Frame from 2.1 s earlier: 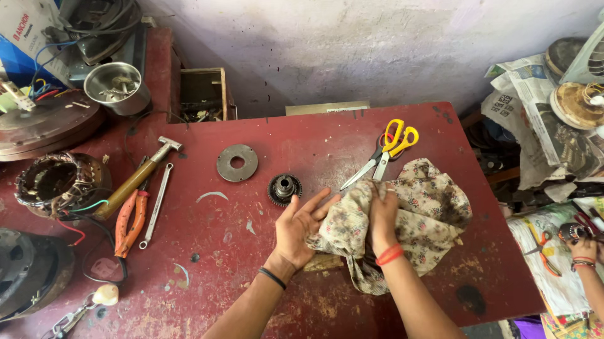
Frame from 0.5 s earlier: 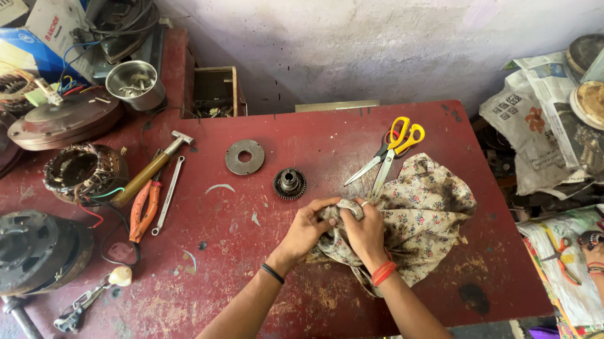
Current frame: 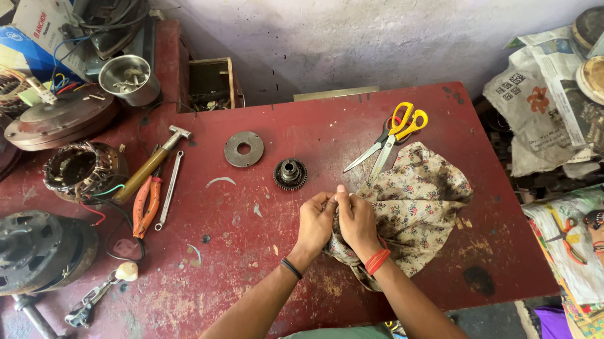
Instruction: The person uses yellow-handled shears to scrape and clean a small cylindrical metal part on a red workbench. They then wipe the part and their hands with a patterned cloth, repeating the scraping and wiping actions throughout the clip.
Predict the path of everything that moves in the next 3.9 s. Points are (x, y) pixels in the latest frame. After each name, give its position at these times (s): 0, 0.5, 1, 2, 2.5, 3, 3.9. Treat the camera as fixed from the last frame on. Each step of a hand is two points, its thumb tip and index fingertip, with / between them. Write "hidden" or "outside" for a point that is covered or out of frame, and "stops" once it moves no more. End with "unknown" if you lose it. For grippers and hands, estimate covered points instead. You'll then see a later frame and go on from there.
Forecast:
floral patterned cloth: (408, 212) (395, 234) (395, 234) (412, 202) (376, 218) (410, 200) (410, 234)
left hand: (335, 199)/(341, 201) (278, 185)/(252, 157) (303, 214)/(295, 195) (356, 200)/(366, 200) (360, 206)/(362, 198) (351, 209)/(354, 198) (301, 183)/(280, 161)
right hand: (339, 188)/(334, 204) (395, 171)/(408, 169) (480, 133)/(409, 125) (367, 178)/(379, 142) (474, 155)/(403, 121) (391, 168)/(359, 150) (401, 183)/(383, 170)

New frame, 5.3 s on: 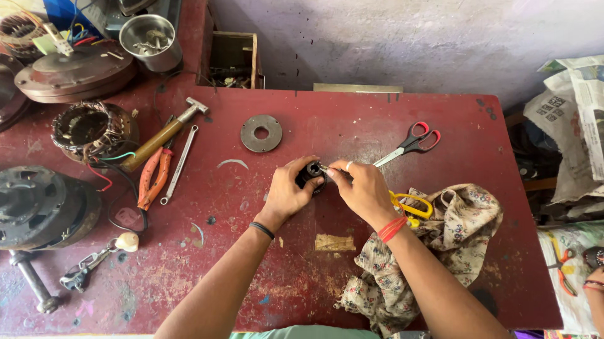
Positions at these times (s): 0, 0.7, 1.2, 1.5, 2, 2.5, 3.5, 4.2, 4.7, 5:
yellow-handled shears: (392, 201) (381, 203) (381, 214) (382, 213) (381, 202) (376, 205) (372, 222) (394, 231) (379, 233) (381, 232)
left hand: (321, 180)/(314, 159) (321, 180)/(314, 159) (320, 179)/(313, 157) (322, 180)/(313, 159) (318, 181)/(315, 162) (320, 176)/(315, 167) (323, 173)/(315, 167) (327, 178)/(314, 159) (385, 257)/(377, 234) (384, 258)/(382, 236)
right hand: (331, 173)/(333, 168) (326, 170)/(325, 169) (331, 180)/(328, 177) (329, 175)/(329, 169) (322, 179)/(321, 173) (325, 174)/(322, 172) (322, 184)/(319, 178) (345, 179)/(343, 171) (370, 188)/(367, 182) (367, 192)/(375, 183)

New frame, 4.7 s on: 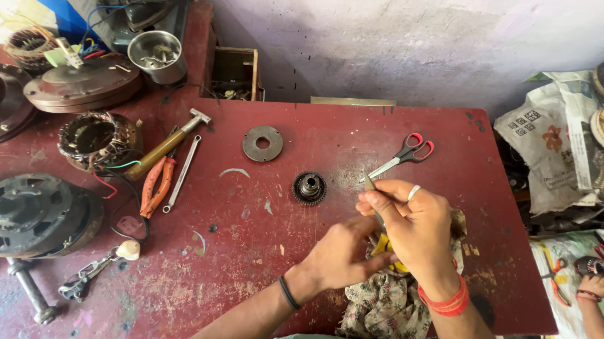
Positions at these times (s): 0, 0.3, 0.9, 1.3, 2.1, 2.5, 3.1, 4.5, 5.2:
floral patterned cloth: (389, 297) (389, 297) (393, 297) (398, 263) (386, 249) stops
yellow-handled shears: (383, 235) (383, 234) (409, 264) (439, 268) (371, 248) (359, 239) (427, 190) (377, 188) (375, 186)
small cylindrical metal gear part: (309, 187) (309, 187) (309, 187) (309, 187) (309, 187) (309, 187) (311, 184) (315, 174) (315, 172)
left hand: (387, 261)/(378, 239) (386, 263)/(383, 241) (401, 278)/(401, 251) (405, 292)/(406, 248) (361, 227)/(387, 233) (350, 231)/(365, 218) (311, 195)/(305, 167) (327, 177)/(320, 174) (326, 177)/(317, 174)
right hand: (372, 194)/(369, 188) (369, 197)/(377, 189) (372, 203)/(387, 194) (438, 198)/(436, 192) (396, 208)/(399, 203) (379, 234)/(380, 230) (380, 192)/(373, 171) (333, 179)/(329, 176) (331, 180)/(328, 177)

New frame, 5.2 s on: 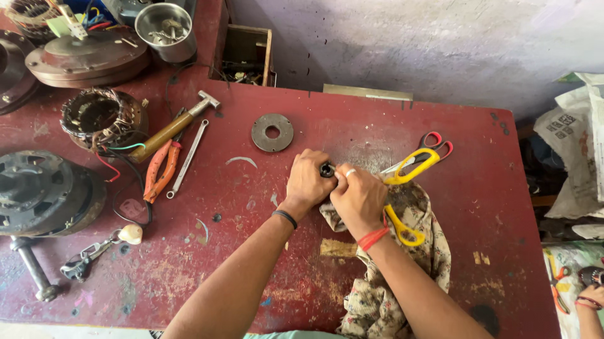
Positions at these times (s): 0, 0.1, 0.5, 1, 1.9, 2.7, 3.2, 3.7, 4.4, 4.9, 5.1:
yellow-handled shears: (389, 188) (390, 194) (396, 191) (394, 182) (396, 177) (389, 191) (392, 193) (393, 192) (390, 203) stops
left hand: (337, 175)/(327, 171) (335, 175)/(329, 170) (335, 176)/(330, 171) (338, 176)/(327, 171) (336, 175)/(326, 170) (336, 173)/(331, 169) (333, 187)/(331, 167) (334, 185)/(329, 171) stops
right hand: (342, 179)/(340, 176) (341, 180)/(338, 175) (346, 178)/(346, 174) (343, 174)/(339, 169) (343, 171)/(338, 173) (341, 184)/(335, 176) (346, 180)/(340, 171) (342, 183)/(338, 181) stops

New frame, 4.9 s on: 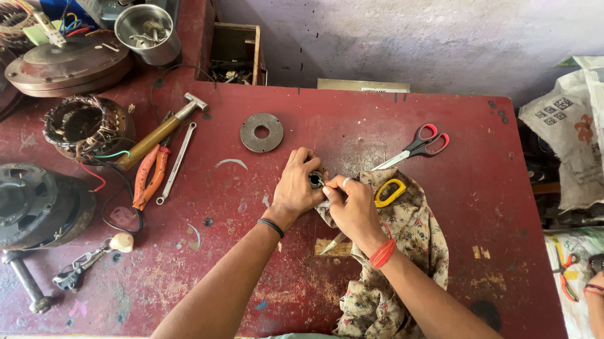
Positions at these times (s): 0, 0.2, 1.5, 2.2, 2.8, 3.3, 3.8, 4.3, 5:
yellow-handled shears: (379, 205) (379, 202) (383, 200) (385, 183) (384, 199) (381, 187) (377, 189) (370, 206) (378, 197)
right hand: (327, 187)/(327, 186) (328, 184)/(328, 183) (329, 190)/(327, 186) (341, 182)/(331, 175) (335, 180)/(335, 173) (329, 182)/(321, 174) (327, 189)/(319, 176) (318, 184)/(317, 181) (326, 185)/(324, 183)

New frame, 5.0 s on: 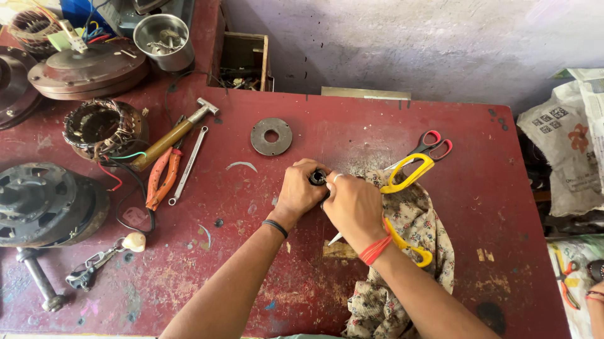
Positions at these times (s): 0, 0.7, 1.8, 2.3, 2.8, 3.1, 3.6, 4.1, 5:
yellow-handled shears: (385, 198) (392, 207) (391, 183) (396, 177) (397, 175) (401, 178) (404, 174) (407, 178) (412, 199)
small cylindrical metal gear part: (317, 177) (317, 177) (319, 178) (329, 179) (328, 176) (332, 174) (340, 175) (344, 175) (344, 187)
left hand: (328, 183)/(327, 171) (331, 178)/(325, 169) (325, 181)/(316, 151) (333, 180)/(332, 167) (333, 178)/(331, 170) (336, 177)/(331, 173) (341, 179)/(334, 172) (342, 182)/(334, 173) (345, 191)/(336, 166)
right hand: (334, 186)/(332, 184) (342, 177)/(339, 170) (339, 181)/(332, 169) (349, 177)/(339, 163) (353, 177)/(340, 164) (354, 183)/(344, 164) (360, 176)/(347, 159) (361, 178)/(351, 162) (362, 187)/(360, 181)

